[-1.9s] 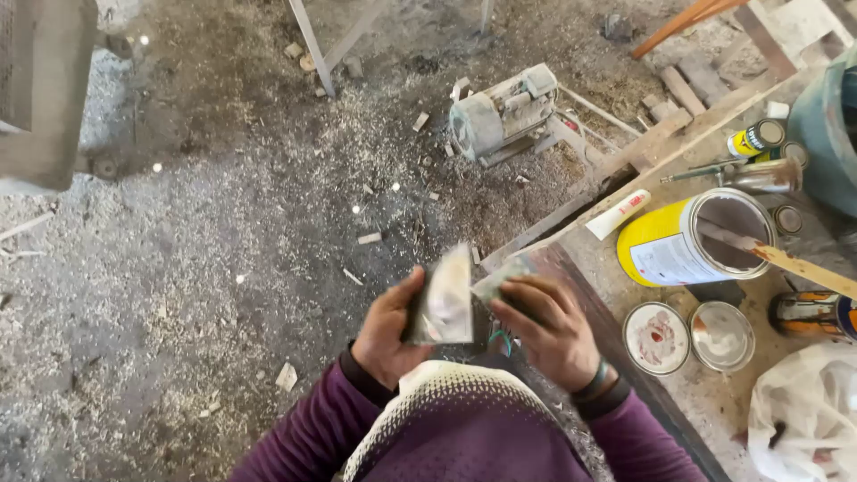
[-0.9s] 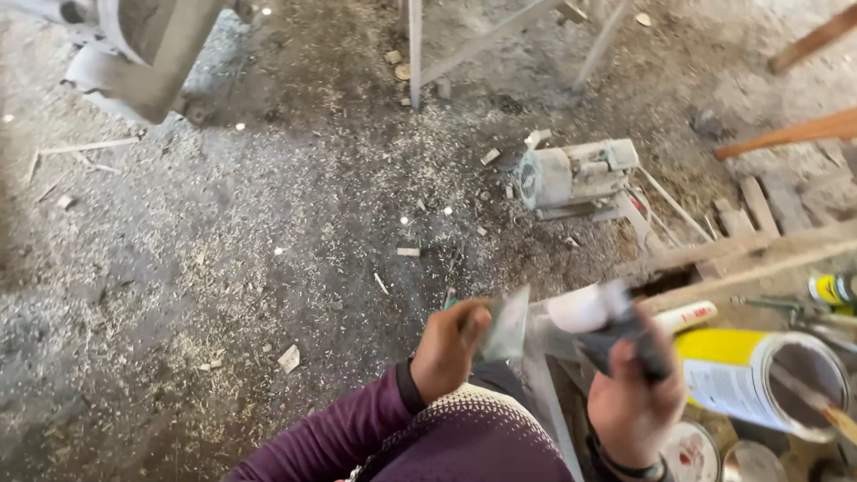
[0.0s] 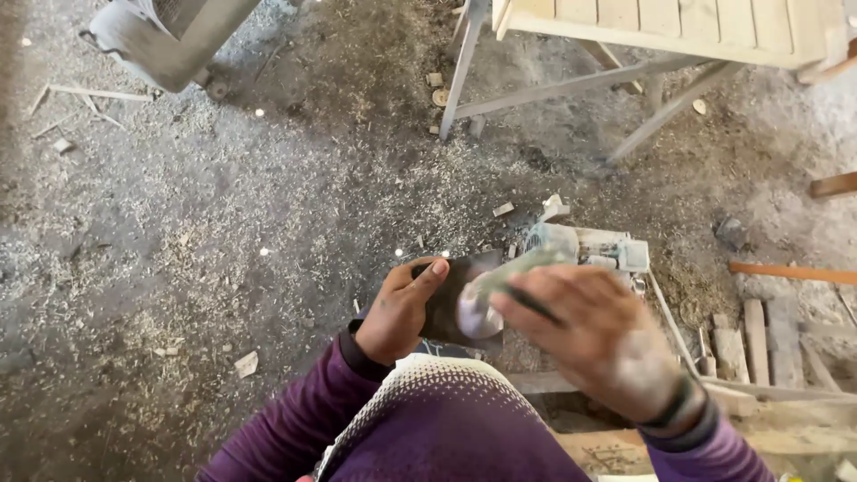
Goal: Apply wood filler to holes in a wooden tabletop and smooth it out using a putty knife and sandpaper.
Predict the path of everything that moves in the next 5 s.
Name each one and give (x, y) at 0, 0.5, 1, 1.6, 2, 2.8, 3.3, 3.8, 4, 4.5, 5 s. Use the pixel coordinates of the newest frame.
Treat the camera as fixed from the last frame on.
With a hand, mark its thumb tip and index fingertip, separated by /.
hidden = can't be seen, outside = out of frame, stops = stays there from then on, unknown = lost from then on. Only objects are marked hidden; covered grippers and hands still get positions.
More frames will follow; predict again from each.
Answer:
wide steel scraper blade with filler: (458, 300) (416, 150) outside outside outside outside outside outside outside outside outside
small steel putty blade: (516, 278) (430, 137) outside outside outside outside outside outside outside outside outside
left hand: (439, 263)/(466, 276) (393, 121)/(424, 131) outside outside outside outside outside outside outside outside outside
right hand: (527, 330)/(494, 307) (433, 183)/(423, 148) outside outside outside outside outside outside outside outside outside

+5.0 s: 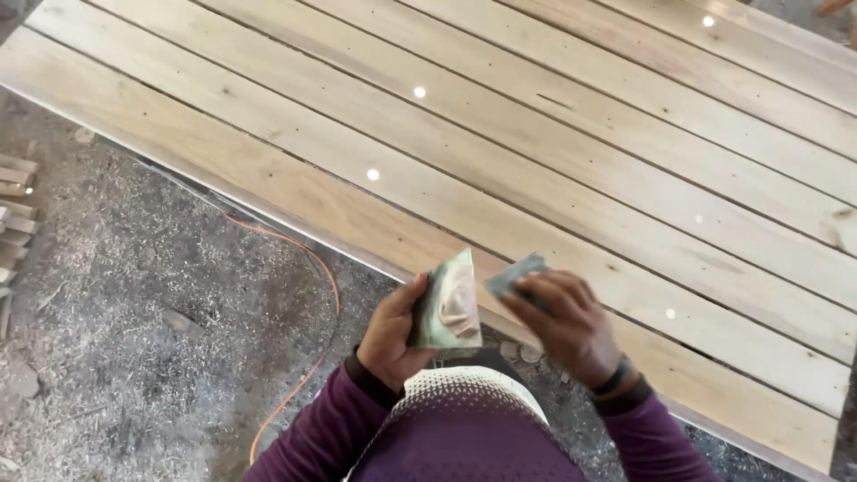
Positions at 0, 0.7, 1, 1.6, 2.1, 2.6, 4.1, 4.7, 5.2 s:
wide steel scraper blade with filler: (449, 305) (356, 128) (333, 156) (332, 155) (322, 173) (312, 180) (301, 206) (304, 199) (313, 193)
small steel putty blade: (517, 278) (519, 129) (549, 76) (546, 88) (563, 97) (552, 73) (538, 68) (607, 106) (618, 110)
left hand: (420, 271)/(458, 269) (313, 108)/(344, 103) (296, 136)/(321, 134) (297, 135)/(320, 138) (293, 156)/(313, 159) (286, 156)/(305, 164) (275, 186)/(293, 192) (280, 177)/(296, 183) (290, 169)/(307, 176)
right hand: (518, 311)/(509, 295) (532, 139)/(521, 140) (560, 80)/(548, 72) (549, 103)/(537, 90) (572, 111)/(559, 99) (549, 84)/(554, 88) (561, 64)/(535, 70) (627, 112)/(598, 114) (614, 125)/(605, 106)

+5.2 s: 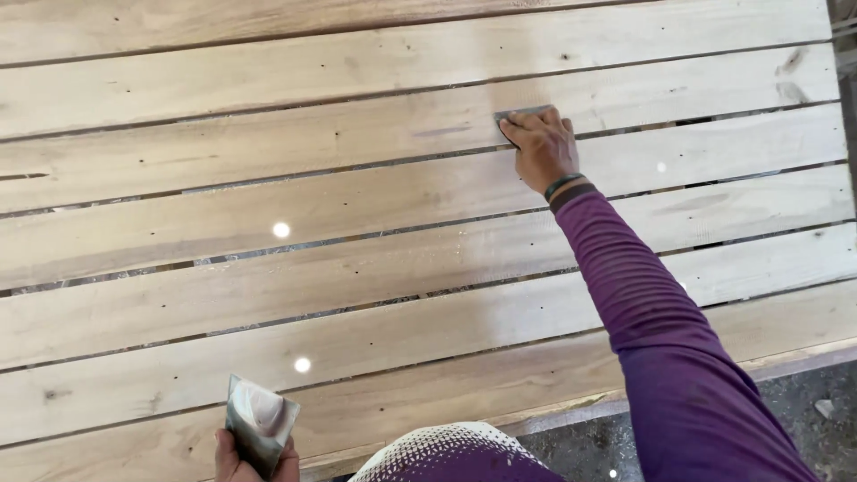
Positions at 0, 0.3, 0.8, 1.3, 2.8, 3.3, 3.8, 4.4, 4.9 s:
wide steel scraper blade with filler: (260, 423) (257, 420) (247, 411) (239, 388) outside outside outside outside outside
small steel putty blade: (520, 120) (536, 100) (525, 150) (371, 325) (5, 182) (50, 155) (29, 183) outside outside
left hand: (215, 432)/(239, 407) (212, 432)/(236, 404) (196, 416)/(226, 383) (169, 422)/(203, 367) outside outside outside outside outside
right hand: (524, 140)/(501, 123) (541, 109)/(523, 104) (536, 147)/(512, 140) (412, 329)/(376, 326) (28, 200)/(5, 185) (53, 162)/(60, 152) (10, 169)/(43, 162) outside outside

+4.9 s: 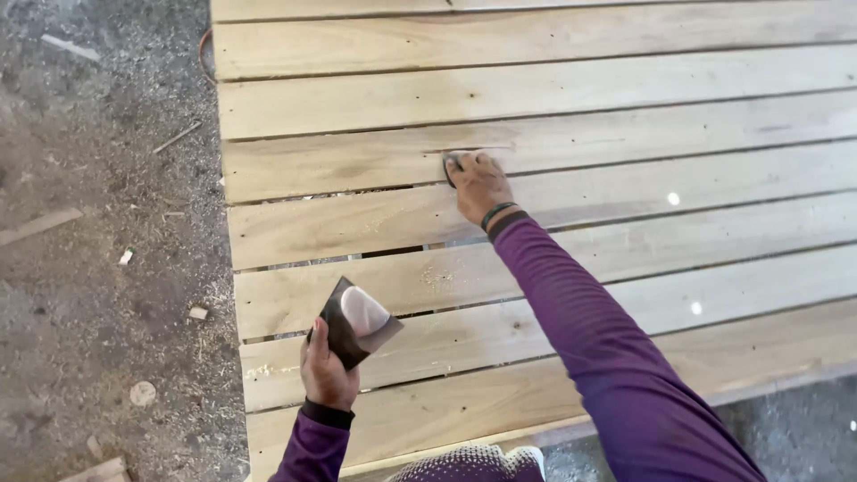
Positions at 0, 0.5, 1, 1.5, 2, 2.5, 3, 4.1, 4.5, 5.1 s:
wide steel scraper blade with filler: (358, 321) (354, 255) (290, 288) (288, 299) (292, 298) (287, 299) (287, 296) (284, 297) (284, 295) (292, 292)
small steel putty blade: (458, 162) (380, 263) (481, 155) (450, 169) (476, 153) (390, 150) (393, 158) (538, 147) (525, 141) (414, 135)
left hand: (315, 318)/(335, 302) (316, 264)/(348, 270) (249, 293)/(275, 276) (248, 302)/(268, 289) (250, 299)/(272, 284) (244, 303)/(264, 294) (245, 304)/(262, 292) (244, 301)/(258, 287) (241, 301)/(257, 292) (275, 308)/(270, 301)
right hand: (469, 179)/(454, 161) (405, 284)/(369, 283) (487, 173)/(466, 156) (449, 187)/(439, 164) (491, 144)/(500, 140) (400, 162)/(400, 155) (414, 159)/(394, 162) (565, 148)/(532, 162) (537, 139)/(518, 132) (428, 137)/(411, 137)

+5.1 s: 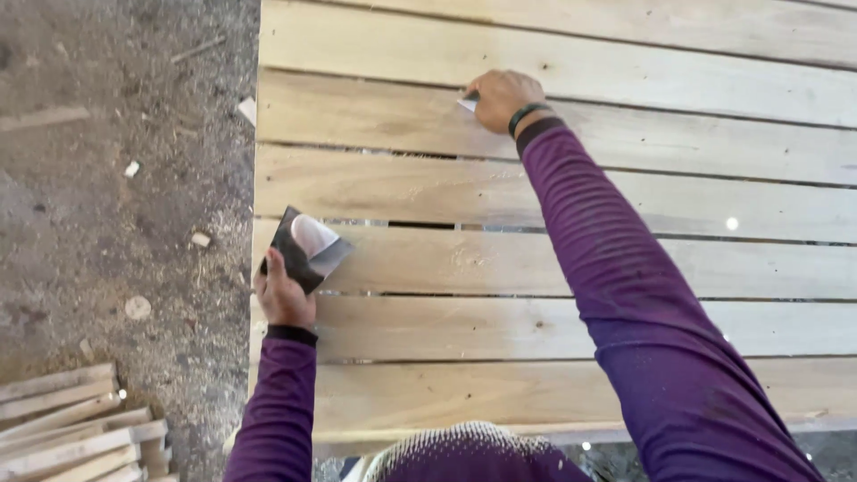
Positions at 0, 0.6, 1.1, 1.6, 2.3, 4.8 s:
wide steel scraper blade with filler: (308, 249) (310, 247) (301, 250) (308, 250) (253, 312) (369, 405)
small steel putty blade: (470, 102) (492, 194) (464, 186) (482, 259) (445, 267) (666, 182)
left hand: (289, 264)/(283, 254) (278, 257)/(286, 246) (261, 253)/(280, 238) (262, 252)/(283, 238) (202, 322)/(231, 285) (343, 430)/(342, 380)
right hand: (485, 107)/(466, 103) (483, 224)/(470, 199) (478, 196)/(478, 189) (500, 272)/(477, 253) (458, 282)/(447, 259) (660, 206)/(654, 191)

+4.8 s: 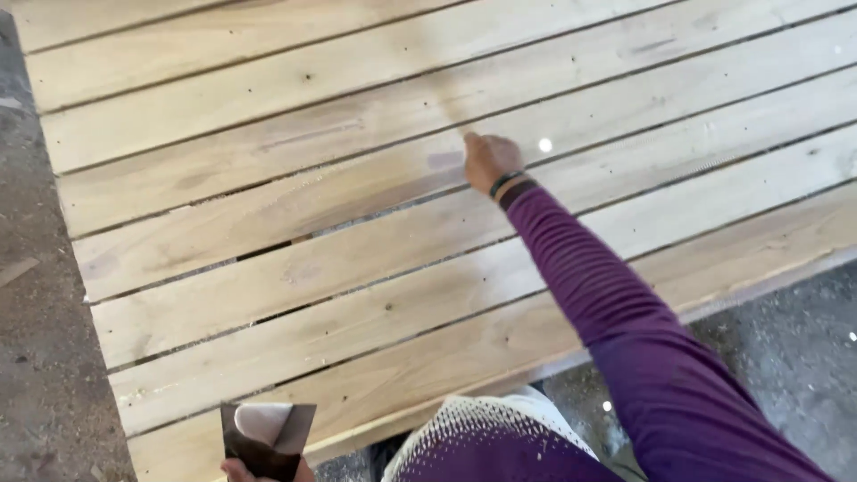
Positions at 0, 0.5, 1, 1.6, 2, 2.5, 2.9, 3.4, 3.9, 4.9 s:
wide steel scraper blade with filler: (266, 438) hidden hidden (282, 415) (286, 405) (260, 424) (254, 439) outside outside outside
small steel putty blade: (467, 137) (426, 103) (439, 86) (462, 219) (506, 217) (396, 170) (338, 169) (331, 332) (350, 348) (130, 432)
right hand: (471, 159)/(464, 148) (438, 120)/(419, 109) (449, 105)/(435, 96) (482, 231)/(458, 219) (509, 243)/(498, 222) (407, 183)/(393, 174) (352, 172)/(340, 167) (350, 332)/(329, 327) (352, 363)/(340, 344) (123, 466)/(104, 441)

